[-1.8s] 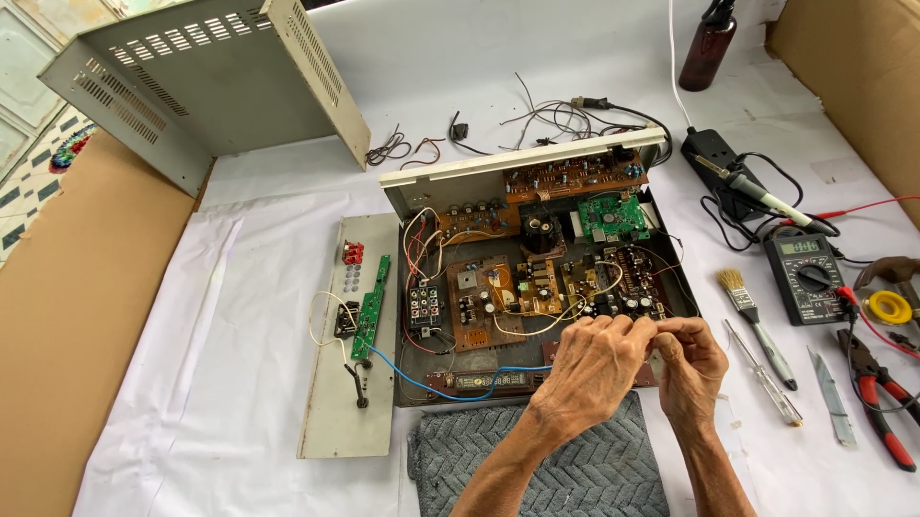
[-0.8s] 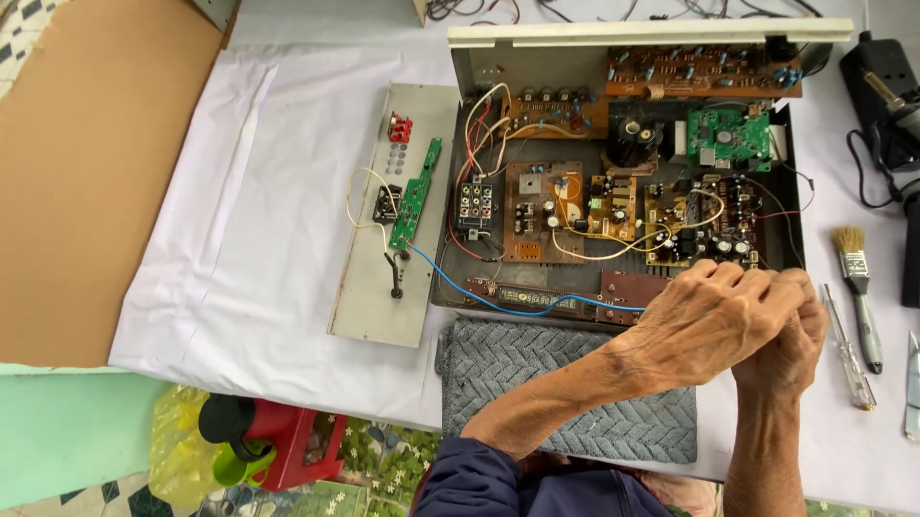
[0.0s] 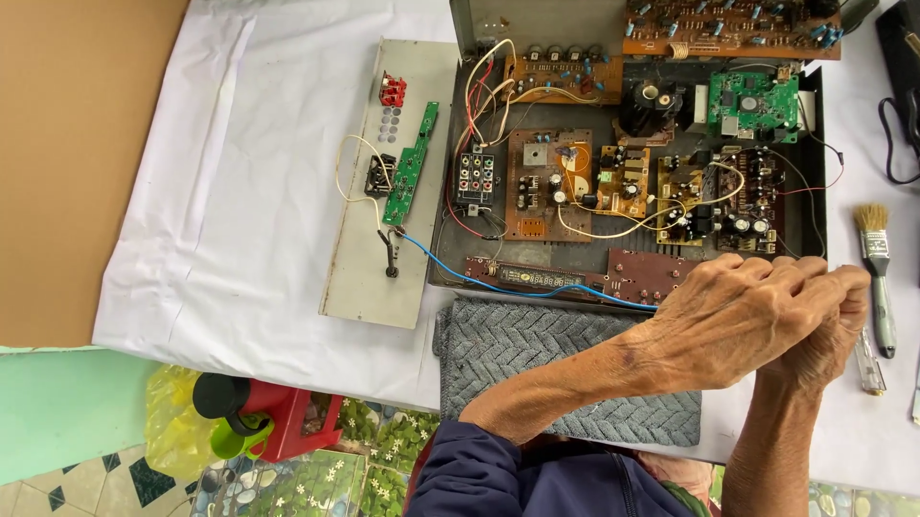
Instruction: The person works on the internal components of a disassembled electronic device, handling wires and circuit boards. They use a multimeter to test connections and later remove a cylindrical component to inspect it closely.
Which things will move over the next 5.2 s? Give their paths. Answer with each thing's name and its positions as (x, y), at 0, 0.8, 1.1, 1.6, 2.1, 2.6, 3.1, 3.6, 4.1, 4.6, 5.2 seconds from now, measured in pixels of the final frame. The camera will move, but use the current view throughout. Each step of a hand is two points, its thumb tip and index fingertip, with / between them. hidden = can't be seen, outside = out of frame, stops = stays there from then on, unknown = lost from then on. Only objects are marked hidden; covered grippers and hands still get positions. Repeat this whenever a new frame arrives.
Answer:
blue insulated wire: (572, 287) (574, 292) (575, 293) (576, 299) (573, 305) stops
left hand: (774, 300)/(815, 293) (762, 287)/(803, 293) (755, 290)/(795, 294) (764, 289)/(801, 291) (768, 318)/(796, 317) (755, 304)/(797, 314) (745, 301)/(788, 308) (741, 300)/(788, 305) (744, 306)/(791, 308) (758, 300)/(789, 300) (750, 299)/(788, 303)
right hand: (816, 285)/(816, 305) (793, 276)/(804, 299) (798, 270)/(806, 291) (788, 274)/(795, 290) (801, 281)/(803, 290) (803, 279)/(801, 283) (796, 278)/(796, 281) (790, 283)/(789, 291) (787, 284)/(786, 293) (794, 282)/(789, 292) (800, 285)/(790, 296)

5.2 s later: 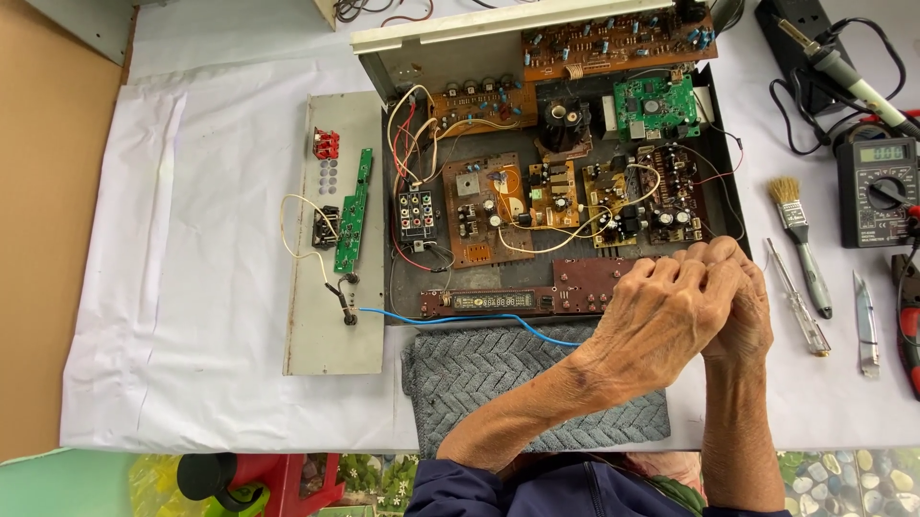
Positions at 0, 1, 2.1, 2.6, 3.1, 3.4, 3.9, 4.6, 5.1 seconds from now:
blue insulated wire: (526, 325) (525, 331) (526, 326) (519, 321) (522, 318) (527, 320) (562, 323) (573, 371) (546, 371)
left hand: (678, 289)/(707, 288) (667, 314)/(702, 290) (667, 316)/(708, 280) (664, 297)/(706, 288) (664, 292)/(714, 273) (670, 293)/(715, 272) (627, 343)/(654, 334) (690, 374)/(691, 379) (623, 342)/(650, 346)
right hand: (717, 268)/(712, 279) (711, 264)/(694, 276) (721, 253)/(706, 266) (726, 260)/(711, 267) (737, 254)/(715, 267) (734, 255)/(711, 265) (757, 239)/(741, 256) (715, 255)/(673, 278) (730, 253)/(689, 266)

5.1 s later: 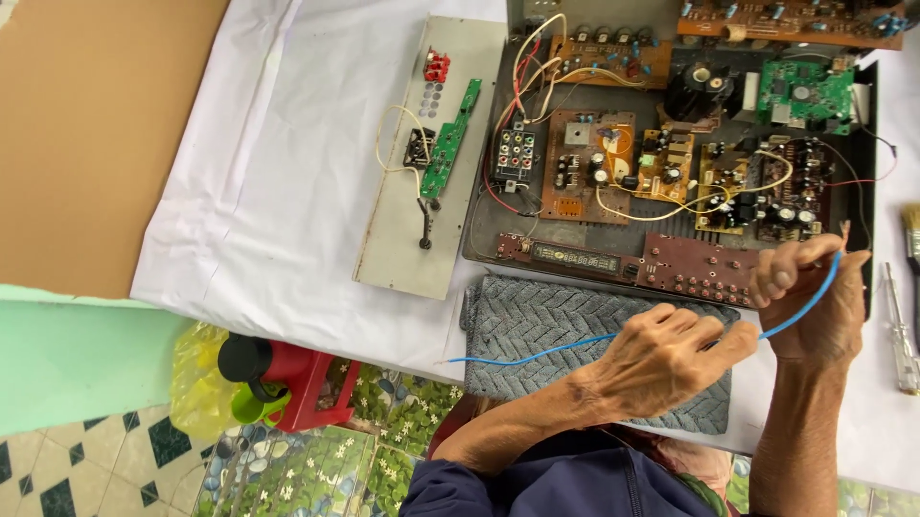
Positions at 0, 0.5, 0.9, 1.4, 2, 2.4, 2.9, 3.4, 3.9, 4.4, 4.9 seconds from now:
blue insulated wire: (615, 335) (619, 301) (613, 295) (662, 298) (880, 328) outside outside outside outside outside outside
left hand: (711, 322)/(744, 329) (661, 344)/(683, 346) (649, 348)/(665, 349) (723, 388)/(724, 380) (797, 418)/(785, 403) (801, 406)/(787, 398) (802, 406)/(790, 395) (801, 410)/(789, 399) (793, 406)/(791, 399) (768, 389)/(786, 396) (763, 382)/(781, 393)
right hand: (859, 256)/(802, 262) (789, 295)/(760, 306) (730, 346)/(730, 335) (706, 349)/(698, 341) outside outside outside outside outside (895, 87)/(895, 85) (861, 134)/(865, 128)

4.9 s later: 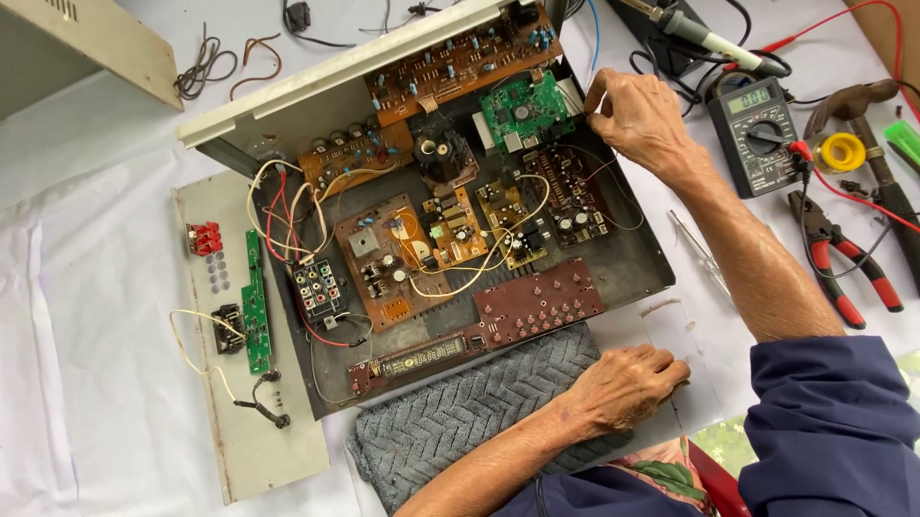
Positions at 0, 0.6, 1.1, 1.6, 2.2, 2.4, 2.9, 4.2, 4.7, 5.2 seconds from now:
left hand: (648, 371)/(666, 375) (645, 368)/(669, 373) (659, 371)/(672, 370) (661, 372)/(674, 371) (654, 369)/(673, 370) (657, 369)/(672, 371) (668, 374)/(674, 372) (669, 376)/(673, 373) (662, 376)/(680, 371) (661, 377)/(683, 367)
right hand: (599, 119)/(598, 113) (588, 128)/(588, 129) (510, 177)/(509, 158) (510, 173)/(512, 164) (512, 169)/(516, 160) (510, 168)/(516, 161) (570, 204)/(579, 199) (551, 240)/(545, 212) (467, 237)/(465, 226) (463, 235)/(470, 231)

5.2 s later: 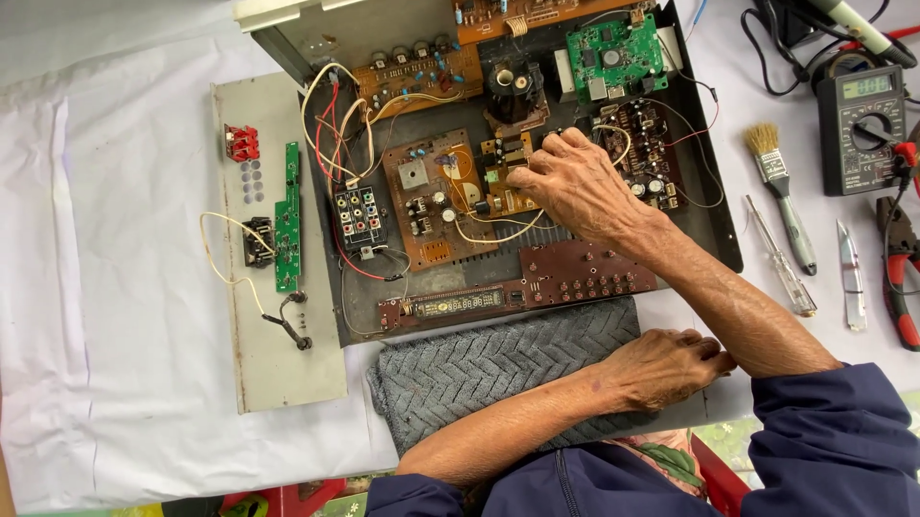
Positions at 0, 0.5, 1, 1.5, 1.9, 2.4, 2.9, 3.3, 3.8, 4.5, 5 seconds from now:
left hand: (694, 370)/(720, 363) (705, 370)/(720, 364) (705, 363)/(723, 359) (697, 360)/(720, 361) (699, 367)/(717, 365) (706, 366)/(718, 366) (731, 374)/(715, 363) (728, 377)/(713, 365) (726, 378)/(709, 362) (718, 372)/(704, 363) (718, 371)/(707, 361)
right hand: (521, 189)/(530, 187) (538, 175)/(536, 170) (550, 121)/(549, 116) (559, 134)/(553, 128) (577, 190)/(574, 189) (572, 190)/(572, 190) (620, 198)/(613, 187) (634, 199)/(627, 188) (656, 171)/(653, 164) (664, 172)/(658, 165) (648, 181)/(649, 177)

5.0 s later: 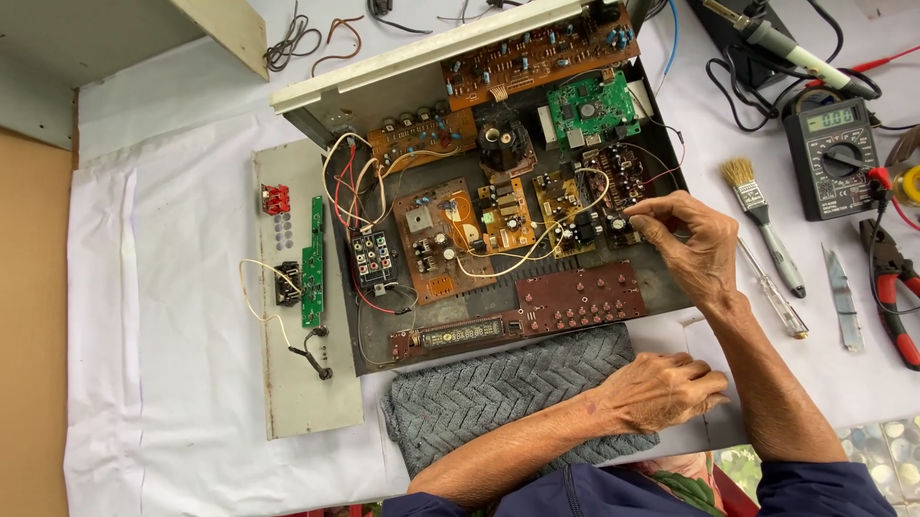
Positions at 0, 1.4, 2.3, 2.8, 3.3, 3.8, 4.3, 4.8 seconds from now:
black cylindrical capacitor assembly: (502, 145) (502, 145) (502, 145) (499, 141) (504, 141) (509, 132) (527, 141) (616, 175)
right hand: (631, 217)/(630, 213) (612, 230)/(615, 230) (532, 159)/(529, 121) (502, 153)/(508, 108) (514, 150)/(515, 110) (524, 144)/(521, 104) (551, 135)/(551, 103) (649, 166)/(644, 143)

